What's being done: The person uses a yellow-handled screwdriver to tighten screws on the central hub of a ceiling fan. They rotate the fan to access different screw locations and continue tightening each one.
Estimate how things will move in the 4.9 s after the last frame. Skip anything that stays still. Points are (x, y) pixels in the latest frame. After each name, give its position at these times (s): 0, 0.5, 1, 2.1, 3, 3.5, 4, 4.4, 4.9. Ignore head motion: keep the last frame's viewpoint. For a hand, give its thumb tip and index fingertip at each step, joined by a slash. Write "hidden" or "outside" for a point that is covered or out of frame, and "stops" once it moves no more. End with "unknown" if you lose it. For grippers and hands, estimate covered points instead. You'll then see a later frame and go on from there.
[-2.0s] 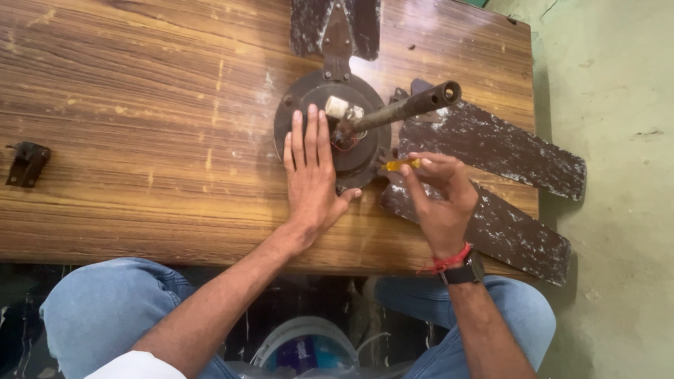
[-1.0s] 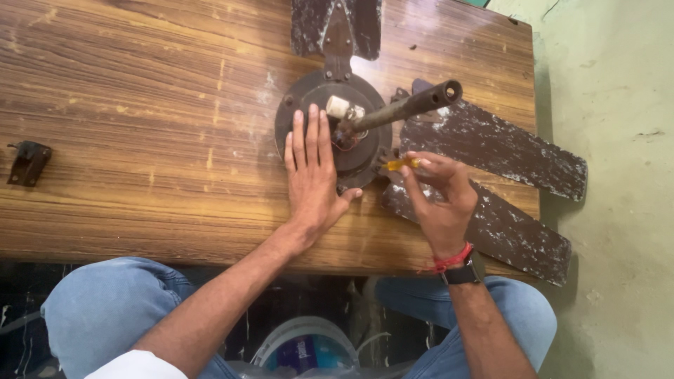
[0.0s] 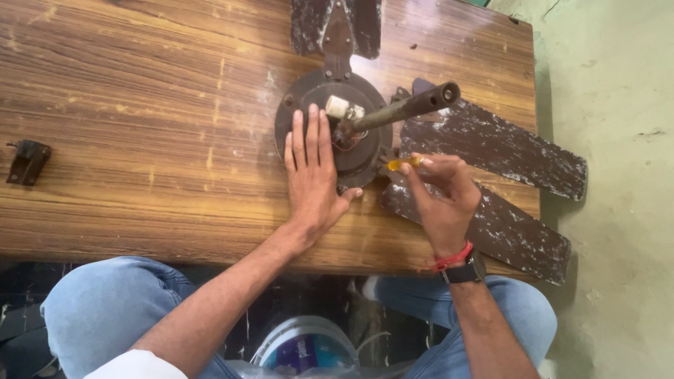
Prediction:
yellow-handled screwdriver: (403, 163) (403, 162) (404, 163) (419, 165) (395, 181) (407, 174) (416, 163) stops
left hand: (364, 193)/(318, 115) (362, 193)/(319, 115) (365, 193)/(318, 116) (366, 194)/(318, 111) (374, 167)/(319, 106) (361, 172)/(323, 126) (355, 181)/(339, 138) (356, 182)/(347, 136) (363, 184)/(362, 142)
right hand: (406, 169)/(424, 164) (405, 170)/(425, 164) (407, 165)/(424, 162) (429, 163)/(453, 159) (377, 177)/(381, 174) (386, 164)/(394, 146) (391, 154)/(395, 137) (391, 152)/(393, 134) (397, 153)/(398, 136)

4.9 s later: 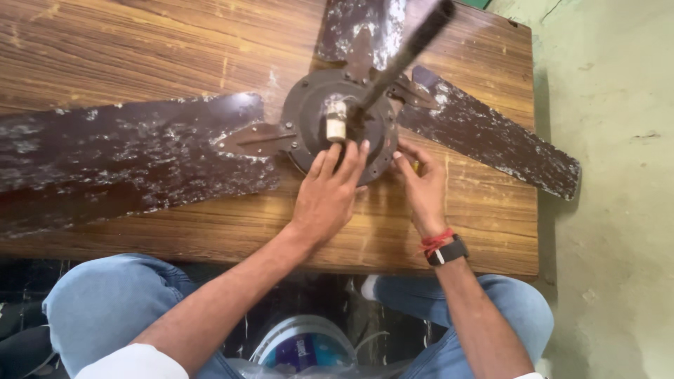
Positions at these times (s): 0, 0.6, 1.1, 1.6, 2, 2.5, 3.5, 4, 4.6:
yellow-handled screwdriver: (415, 165) (415, 165) (414, 165) (409, 164) (395, 164) (397, 164) (404, 165) (411, 157) (420, 148)
brown ceiling fan with downrod: (340, 126) (338, 122) (336, 123) (337, 121) (329, 113) stops
left hand: (363, 186)/(363, 144) (371, 178)/(365, 133) (370, 180)/(363, 134) (365, 180)/(366, 134) (351, 174)/(358, 131) (356, 179)/(353, 135) (350, 161)/(327, 91) (356, 169)/(328, 92) (362, 174)/(325, 93)
right hand: (397, 157)/(398, 140) (395, 154)/(402, 128) (393, 153)/(397, 134) (387, 158)/(397, 131) (374, 153)/(387, 125) (373, 155)/(383, 132) (380, 151)/(385, 138) (382, 150)/(388, 135) (407, 139)/(407, 123)

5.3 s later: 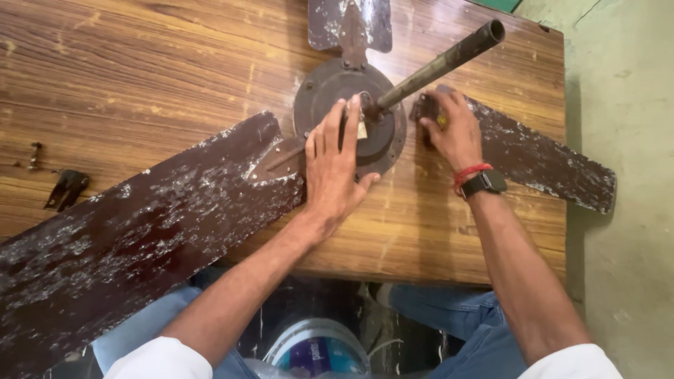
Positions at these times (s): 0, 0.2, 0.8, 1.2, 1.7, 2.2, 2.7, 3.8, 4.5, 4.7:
yellow-handled screwdriver: (441, 120) (440, 140) hidden hidden hidden hidden hidden (418, 174) stops
detached brown fan blade: (519, 154) (520, 170) (496, 202) (495, 202) (496, 204) (495, 203) (495, 207) (494, 207) (494, 202) (493, 202)
left hand: (380, 178)/(351, 100) (380, 180)/(351, 101) (375, 180)/(349, 103) (374, 182)/(348, 103) (374, 182)/(349, 105) (373, 181)/(349, 106) (373, 183)/(347, 105) (372, 180)/(347, 107) (372, 179)/(354, 113) (371, 178)/(356, 116)
right hand: (422, 121)/(430, 92) (422, 140)/(429, 112) (397, 170)/(404, 137) stops

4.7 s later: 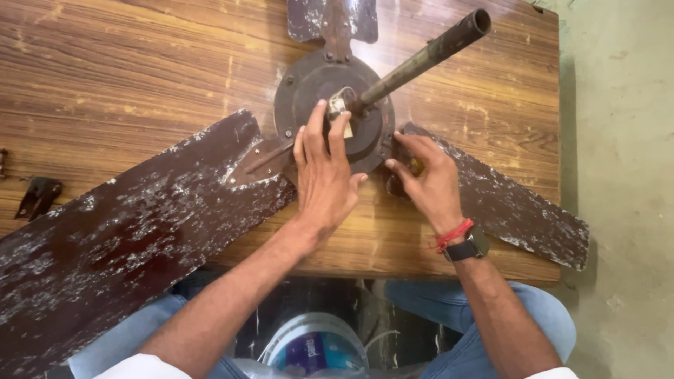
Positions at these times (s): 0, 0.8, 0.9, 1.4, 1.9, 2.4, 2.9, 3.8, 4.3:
left hand: (364, 173)/(342, 109) (361, 188)/(367, 169) (363, 190)/(368, 170) (364, 189)/(372, 159) (363, 186)/(371, 159) (366, 187)/(372, 162) (363, 187)/(372, 156) stops

